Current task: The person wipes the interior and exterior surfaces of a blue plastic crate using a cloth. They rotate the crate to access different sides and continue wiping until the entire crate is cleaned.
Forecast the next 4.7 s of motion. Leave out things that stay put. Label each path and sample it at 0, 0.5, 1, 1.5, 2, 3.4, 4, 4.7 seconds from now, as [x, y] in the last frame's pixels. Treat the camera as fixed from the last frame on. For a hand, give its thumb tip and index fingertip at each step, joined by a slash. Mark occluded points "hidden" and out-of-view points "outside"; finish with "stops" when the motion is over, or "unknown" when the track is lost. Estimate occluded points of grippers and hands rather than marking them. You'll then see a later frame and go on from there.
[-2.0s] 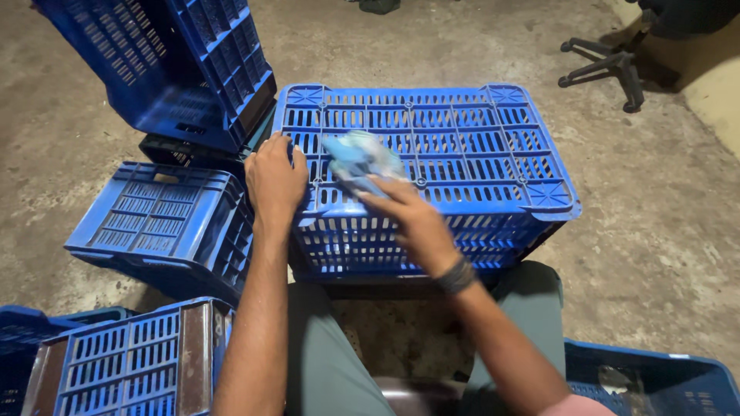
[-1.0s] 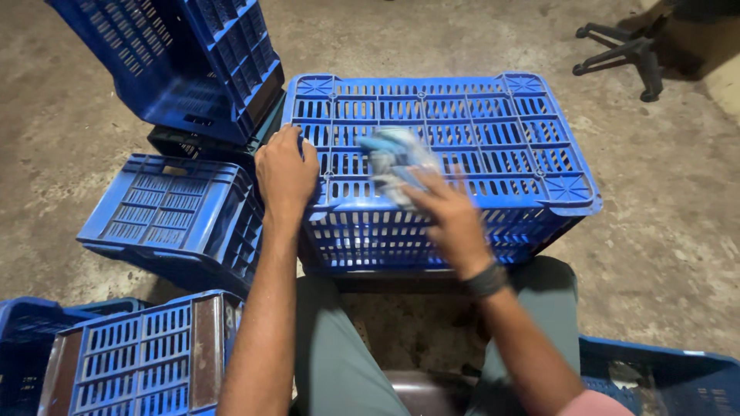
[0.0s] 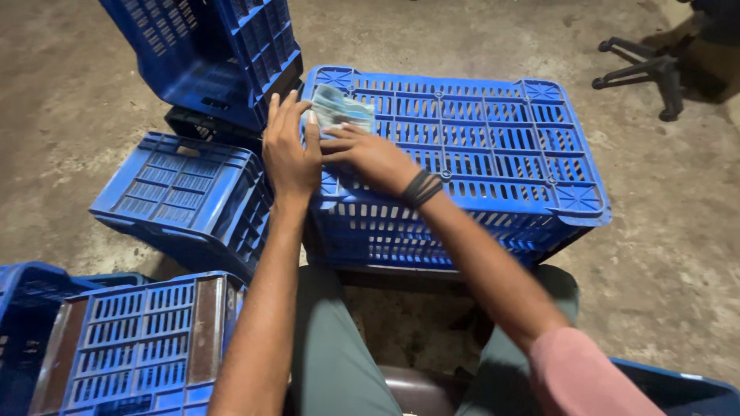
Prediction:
blue slotted plastic crate with white lettering: [449, 171] [440, 169] [444, 171] [444, 171] [438, 170] [441, 168] [427, 168] [438, 162]
light blue and white cloth: [340, 113] [454, 99] [442, 86] [359, 82] [543, 89] [329, 161] [306, 103] [279, 134]
left hand: [310, 117]/[306, 105] [332, 125]/[331, 112] [327, 128]/[325, 114] [325, 127]/[325, 116] [324, 121]/[324, 113] [240, 117]/[283, 96] [243, 120]/[267, 101] [249, 120]/[248, 113]
right hand: [351, 166]/[320, 158] [466, 134]/[456, 95] [448, 99]/[438, 84] [369, 117]/[344, 99] [558, 120]/[533, 91] [345, 212]/[304, 175] [308, 103]/[294, 92] [299, 161]/[278, 155]

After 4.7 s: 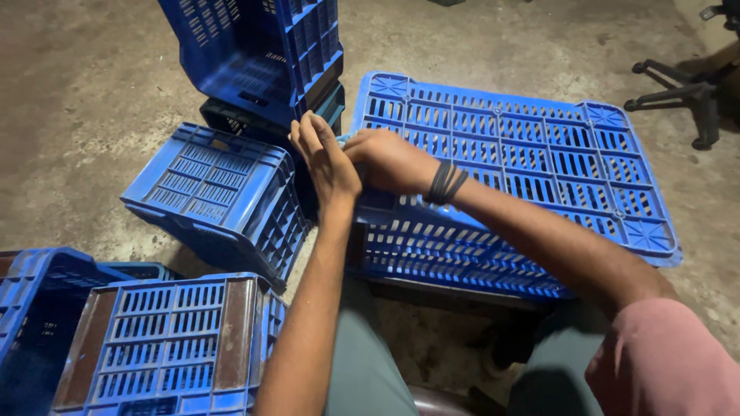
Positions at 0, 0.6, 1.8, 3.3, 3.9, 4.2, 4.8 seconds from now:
blue slotted plastic crate with white lettering: [509, 187] [506, 188] [508, 197] [507, 177] [487, 188] [514, 186] [509, 192]
light blue and white cloth: [345, 141] [371, 74] [449, 206] [717, 195] [736, 183] [709, 204] [657, 124]
left hand: [317, 124]/[308, 115] [336, 118]/[317, 114] [342, 112]/[350, 129] [341, 108]/[345, 111] [373, 100]/[338, 106] [529, 156]/[515, 133] [591, 190]/[574, 184]
right hand: [361, 172]/[340, 163] [379, 80]/[383, 84] [456, 258]/[432, 221] [704, 204]/[689, 185] outside [707, 240]/[696, 195] [662, 146]/[648, 117]

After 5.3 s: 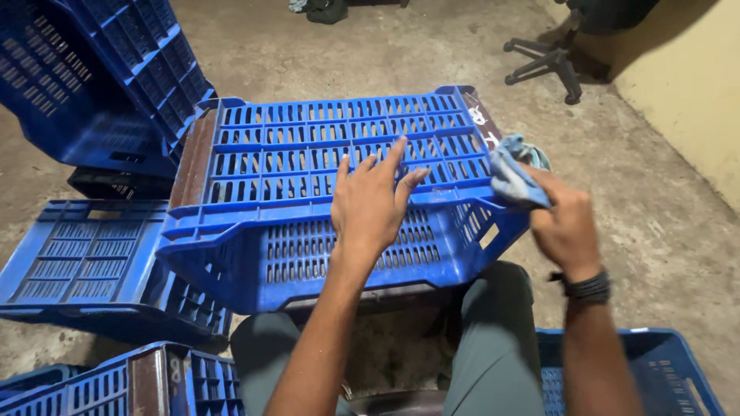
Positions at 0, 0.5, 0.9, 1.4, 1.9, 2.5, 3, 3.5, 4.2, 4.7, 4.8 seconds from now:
blue slotted plastic crate with white lettering: [345, 196] [337, 203] [338, 204] [347, 204] [343, 205] [339, 207] [332, 213] [324, 209] [318, 208] [324, 212] [330, 213]
light blue and white cloth: [517, 173] [411, 185] [462, 188] [315, 205] [347, 204] [189, 202] [194, 135] [173, 193] [175, 182] [312, 181] [332, 180]
left hand: [420, 170]/[398, 144] [335, 144]/[321, 112] [168, 137]/[171, 126] [125, 143]/[148, 135] [102, 155]/[151, 134] [75, 168]/[137, 137] [73, 169]/[125, 142] [60, 167]/[115, 139] [74, 160]/[116, 139] [94, 157]/[129, 140] [113, 155]/[139, 139]
right hand: [535, 206]/[513, 164] [425, 224]/[397, 184] [456, 230]/[433, 187] [334, 246]/[294, 215] [346, 243]/[318, 209] [202, 224]/[163, 214] [191, 151]/[195, 139] [202, 201]/[183, 195] [205, 185]/[187, 183] [353, 190]/[303, 187] [369, 193]/[319, 180]

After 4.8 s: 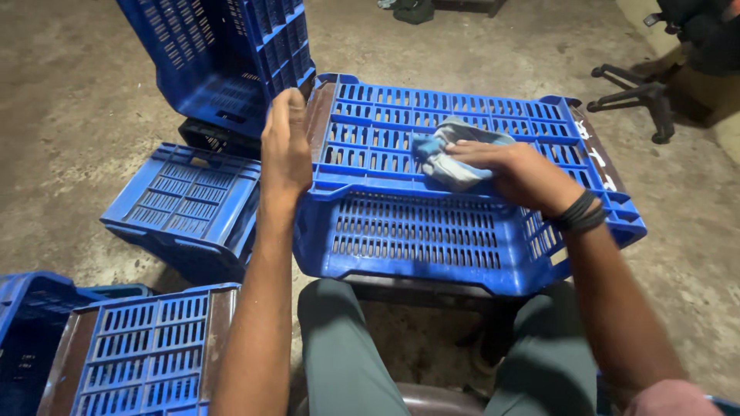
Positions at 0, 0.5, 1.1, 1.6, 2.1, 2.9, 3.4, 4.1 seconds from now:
light blue and white cloth: [458, 155] [367, 144] [579, 162] [504, 134] [561, 140] [381, 116] [552, 109] [413, 103]
left hand: [293, 95]/[297, 88] [329, 103]/[335, 99] [340, 101]/[343, 109] [343, 104]/[342, 114] [342, 106]/[337, 116] [342, 111]/[334, 114] [347, 114]/[336, 115] [341, 112]/[332, 110]
right hand: [490, 174]/[447, 153] [394, 180]/[356, 148] [603, 206]/[575, 160] [485, 158]/[470, 129] [570, 183]/[537, 146] [405, 154]/[375, 138] [519, 121]/[512, 110] [421, 132]/[394, 118]

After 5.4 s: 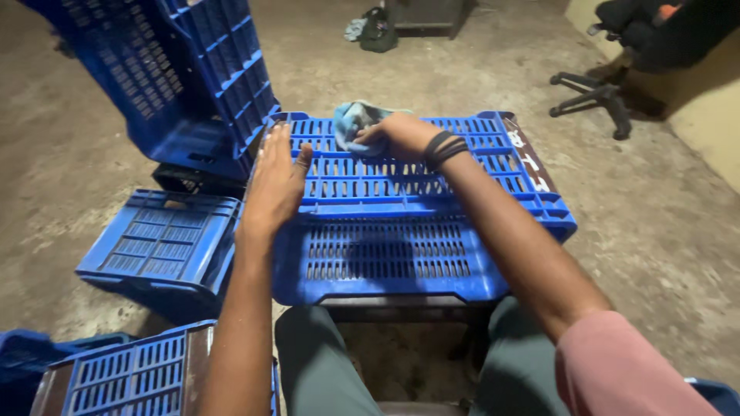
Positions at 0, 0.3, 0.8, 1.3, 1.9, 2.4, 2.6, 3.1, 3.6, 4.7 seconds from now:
light blue and white cloth: [362, 127] [382, 110] [295, 111] [411, 117] [532, 148] [517, 126] [543, 168] [390, 179] [469, 158] [391, 171]
left hand: [310, 147]/[283, 123] [281, 138]/[256, 121] [254, 136]/[256, 127] [257, 136]/[260, 132] [317, 155]/[307, 149] [324, 160]/[314, 154] [325, 159]/[314, 152] [321, 161]/[309, 157] [310, 152]/[297, 150] [185, 147]/[222, 133]
right hand: [381, 149]/[355, 140] [399, 133]/[383, 119] [274, 146]/[267, 135] [421, 129]/[411, 132] [552, 187]/[528, 156] [544, 162]/[517, 131] [583, 205]/[546, 169] [403, 218]/[372, 185] [489, 197]/[455, 167] [409, 218]/[367, 182]

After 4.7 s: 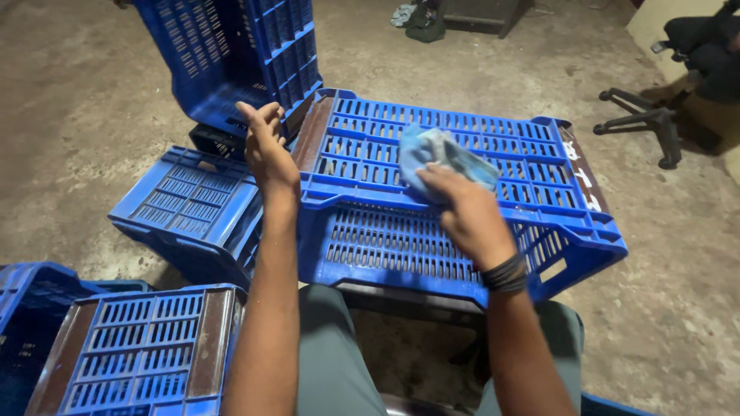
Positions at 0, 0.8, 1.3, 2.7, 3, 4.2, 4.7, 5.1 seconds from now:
light blue and white cloth: [442, 164] [340, 100] [377, 105] [551, 116] [555, 159] [495, 178] [595, 209] [598, 293]
left hand: [242, 111]/[275, 103] [249, 115]/[264, 111] [267, 110]/[282, 114] [279, 108]/[296, 122] [279, 107]/[295, 123] [276, 106]/[296, 122] [275, 106]/[296, 116] [220, 183]/[241, 170]
right hand: [453, 215]/[416, 172] [369, 120]/[341, 108] [406, 132]/[380, 121] [557, 154]/[525, 133] [571, 209]/[536, 164] [496, 241]/[473, 190] [614, 282]/[589, 231] [605, 302]/[614, 273]

